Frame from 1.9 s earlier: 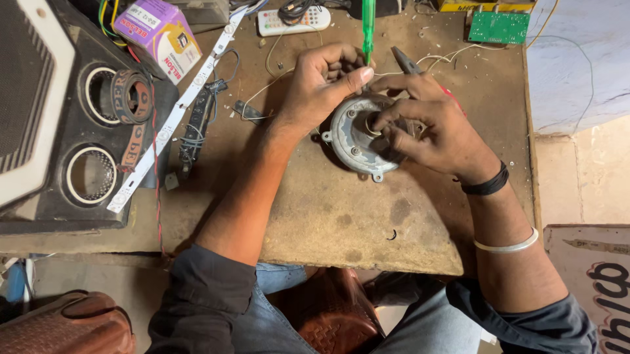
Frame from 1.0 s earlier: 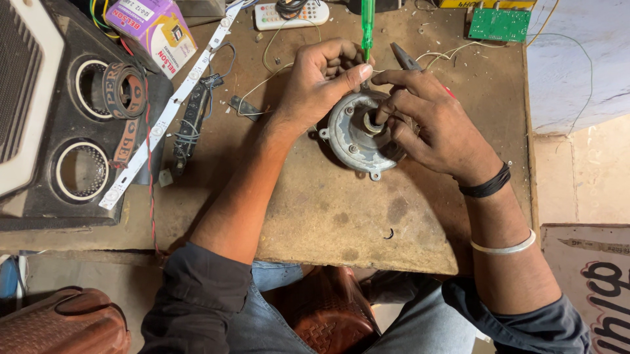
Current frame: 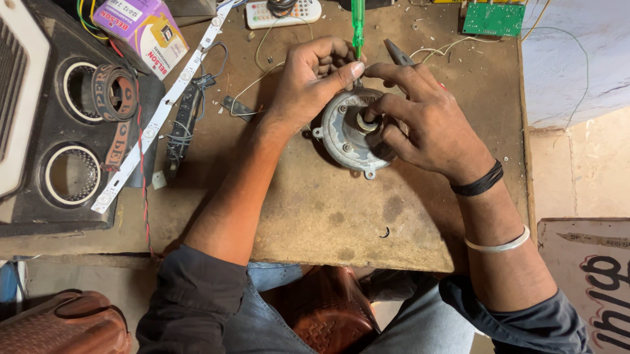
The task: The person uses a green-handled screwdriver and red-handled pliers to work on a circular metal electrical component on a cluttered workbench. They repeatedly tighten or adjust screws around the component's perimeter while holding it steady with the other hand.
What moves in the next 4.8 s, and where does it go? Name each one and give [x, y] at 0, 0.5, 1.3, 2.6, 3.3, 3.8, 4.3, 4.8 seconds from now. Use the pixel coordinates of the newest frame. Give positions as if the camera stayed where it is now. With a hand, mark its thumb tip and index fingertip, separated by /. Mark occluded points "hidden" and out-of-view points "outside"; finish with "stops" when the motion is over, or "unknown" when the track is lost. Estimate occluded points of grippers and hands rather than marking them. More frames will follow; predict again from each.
green-handled screwdriver: [358, 37] [356, 39] [355, 38] [356, 37] [356, 38] [360, 80] [362, 85] [369, 89]
red-handled pliers: [407, 63] [407, 63] [407, 63] [407, 63] [407, 63] [407, 63] [424, 77] [430, 80]
left hand: [361, 68]/[362, 61] [360, 69]/[361, 62] [359, 68]/[359, 63] [360, 69]/[361, 64] [361, 70]/[361, 63] [375, 112]/[374, 107] [375, 120]/[371, 105] [376, 126]/[364, 111]
right hand: [392, 125]/[380, 113] [392, 124]/[378, 112] [380, 103]/[388, 102] [395, 125]/[388, 115] [375, 127]/[374, 118] [410, 94]/[425, 65] [414, 120]/[440, 93] [447, 80]/[429, 91]

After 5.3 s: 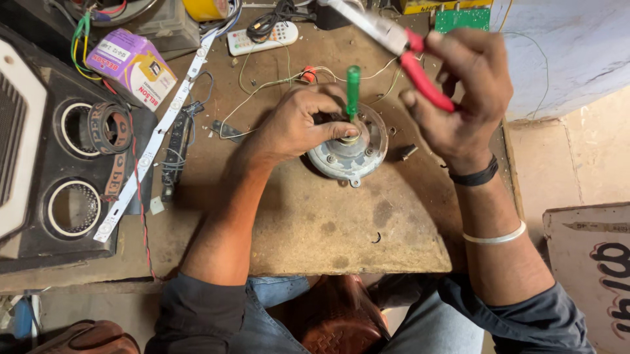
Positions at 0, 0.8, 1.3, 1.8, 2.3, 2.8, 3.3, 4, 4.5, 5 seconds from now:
green-handled screwdriver: [352, 104] [357, 108] [361, 108] [361, 111] [363, 113] [375, 113] [379, 114] [355, 109] [354, 97] [318, 68]
red-handled pliers: hidden hidden hidden hidden hidden hidden [489, 28] [374, 105] [376, 106] [382, 117]
left hand: [355, 138]/[352, 127] [351, 142]/[351, 131] [352, 142]/[355, 129] [351, 141]/[354, 128] [351, 147]/[354, 134] [350, 145]/[356, 132] [350, 146]/[356, 130] [347, 141]/[349, 126] [347, 126]/[351, 120] [332, 94]/[335, 83]
right hand: [402, 89]/[435, 33] [415, 103]/[437, 50] [415, 110]/[424, 66] [395, 123]/[401, 82] [397, 121]/[404, 82] [436, 92]/[425, 65] [577, 23]/[539, 15] [390, 118]/[409, 84] [391, 123]/[397, 94] [400, 127]/[412, 110]

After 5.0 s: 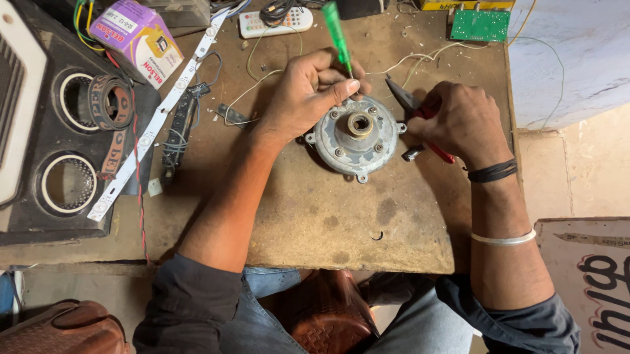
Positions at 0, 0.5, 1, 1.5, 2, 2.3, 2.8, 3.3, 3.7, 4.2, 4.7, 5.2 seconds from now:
green-handled screwdriver: [344, 55] [348, 57] [360, 79] [368, 81] [369, 81] [368, 81] [369, 81] [338, 54] [350, 61] [349, 60] [365, 64] [370, 70]
red-handled pliers: [418, 111] [451, 57] [416, 69] [429, 72] [418, 73] [408, 76] [406, 82] [409, 78] [399, 77] [402, 75] [405, 67] [411, 67]
left hand: [356, 84]/[360, 73] [357, 88]/[357, 69] [365, 95]/[354, 90] [361, 97]/[360, 88] [360, 97]/[357, 91] [359, 97]/[350, 93] [359, 96]/[361, 90] [346, 78]/[347, 65] [351, 85]/[349, 75] [351, 82]/[345, 80] [355, 83]/[358, 83] [360, 90]/[361, 82]
right hand: [417, 125]/[431, 108] [475, 62]/[439, 55] [409, 86]/[419, 33] [419, 78]/[431, 36] [413, 81]/[421, 39] [407, 89]/[409, 45] [406, 91]/[407, 53] [405, 90]/[413, 48] [395, 90]/[398, 47] [391, 86]/[403, 42] [394, 80]/[413, 34] [400, 81]/[417, 35]

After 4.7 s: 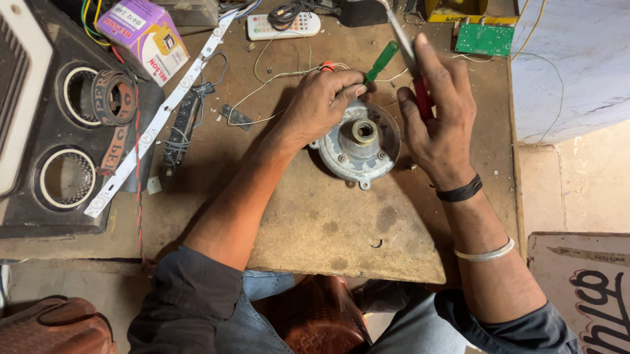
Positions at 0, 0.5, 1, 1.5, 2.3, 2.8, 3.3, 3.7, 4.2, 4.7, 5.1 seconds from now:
green-handled screwdriver: [375, 71] [380, 77] [382, 84] [376, 76] [289, 65] [304, 67] [340, 72] [330, 70] [341, 71] [353, 72] [364, 74]
red-handled pliers: [416, 76] [423, 76] [454, 63] [432, 69] [349, 76] [378, 75] [407, 97] [410, 93] [410, 89] [414, 92] [422, 95]
left hand: [364, 89]/[368, 89] [369, 96]/[371, 88] [366, 97]/[372, 88] [363, 98]/[369, 96] [299, 89]/[297, 86] [311, 75]/[316, 78] [339, 90]/[336, 94] [332, 83]/[334, 88] [332, 94]/[333, 100] [334, 87]/[335, 94] [362, 96]/[359, 92]
right hand: [404, 88]/[427, 44] [410, 89]/[431, 45] [438, 81]/[459, 41] [422, 91]/[441, 39] [351, 100]/[352, 65] [377, 94]/[381, 64] [405, 115]/[412, 88] [409, 113]/[413, 86] [410, 114]/[413, 84] [413, 116]/[416, 88] [422, 117]/[426, 96]

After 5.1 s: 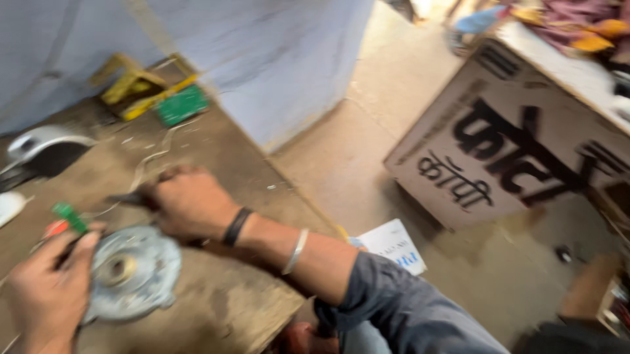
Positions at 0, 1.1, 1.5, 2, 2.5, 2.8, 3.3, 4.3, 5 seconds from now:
green-handled screwdriver: [76, 222] [83, 222] [119, 194] [129, 199] [125, 206] [124, 204] [125, 202] [126, 217] [122, 225]
red-handled pliers: [141, 199] [64, 259] stops
left hand: [91, 240]/[93, 235] [87, 247]/[87, 234] [96, 262]/[92, 224] [154, 286]/[125, 228] [152, 283]/[124, 227] [150, 282]/[121, 228] [150, 284]/[122, 227] [131, 290]/[128, 245] [130, 285]/[120, 248]
right hand: [156, 214]/[145, 196] [101, 236]/[76, 191] [112, 185]/[121, 185] [115, 187]/[128, 186] [111, 192]/[119, 187] [116, 193]/[122, 187] [111, 186]/[111, 184] [109, 210]/[115, 204] [108, 212]/[109, 207]

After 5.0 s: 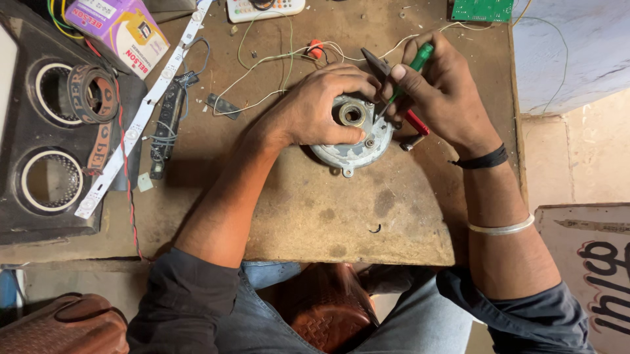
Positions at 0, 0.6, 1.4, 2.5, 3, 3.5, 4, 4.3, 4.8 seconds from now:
green-handled screwdriver: [403, 83] [412, 74] [410, 75] [420, 68] [419, 69] [430, 62] [418, 67] [415, 74] [406, 87]
round grey metal component: [350, 128] [349, 127] [351, 125] [354, 117] [353, 117] [358, 100] stops
left hand: [357, 137]/[369, 101] [357, 137]/[371, 101] [346, 154]/[369, 113] [359, 139]/[369, 97] [357, 140]/[367, 96] [364, 119]/[353, 73] [359, 115]/[359, 70] stops
right hand: [405, 62]/[410, 58] [404, 62]/[412, 57] [403, 56]/[409, 58] [418, 48]/[428, 49] [418, 47]/[427, 50] [432, 39]/[439, 44] [417, 48]/[426, 51] [411, 65]/[422, 57] [392, 83]/[408, 74]

